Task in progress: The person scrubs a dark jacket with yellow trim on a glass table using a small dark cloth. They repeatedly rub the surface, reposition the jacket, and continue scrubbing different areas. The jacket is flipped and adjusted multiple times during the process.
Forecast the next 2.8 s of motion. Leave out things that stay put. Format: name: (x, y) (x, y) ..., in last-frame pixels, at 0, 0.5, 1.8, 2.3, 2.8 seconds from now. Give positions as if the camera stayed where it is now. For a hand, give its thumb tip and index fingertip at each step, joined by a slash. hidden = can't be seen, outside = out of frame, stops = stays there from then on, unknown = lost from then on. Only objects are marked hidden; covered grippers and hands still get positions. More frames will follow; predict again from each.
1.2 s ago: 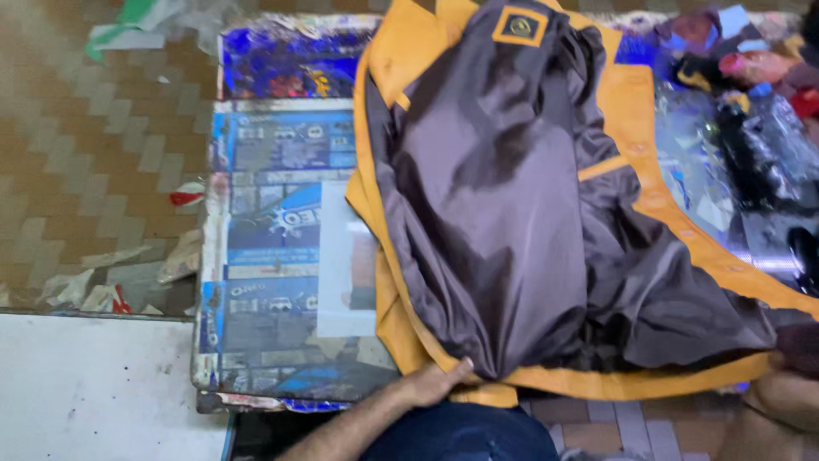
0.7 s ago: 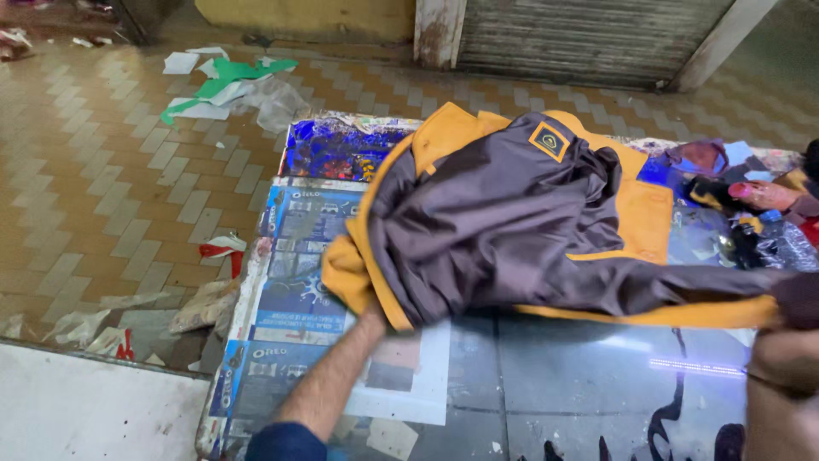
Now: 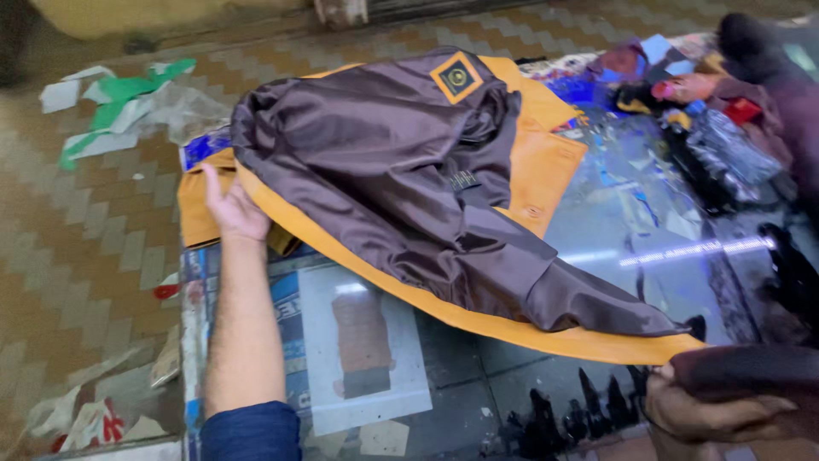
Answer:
yellow jacket with dark lining: (403, 192) (431, 139) (434, 328) (467, 338) (456, 330)
small dark maroon cloth: (749, 373) (612, 163) (696, 277) (598, 314) (603, 318)
left hand: (203, 163)/(258, 141) (404, 137)/(408, 148) (347, 430)/(330, 433) (359, 429)/(333, 425) (359, 431)/(338, 424)
right hand: (750, 379)/(765, 365) (619, 149)/(622, 155) (699, 271)/(737, 266) (612, 312)/(607, 293) (619, 322)/(605, 303)

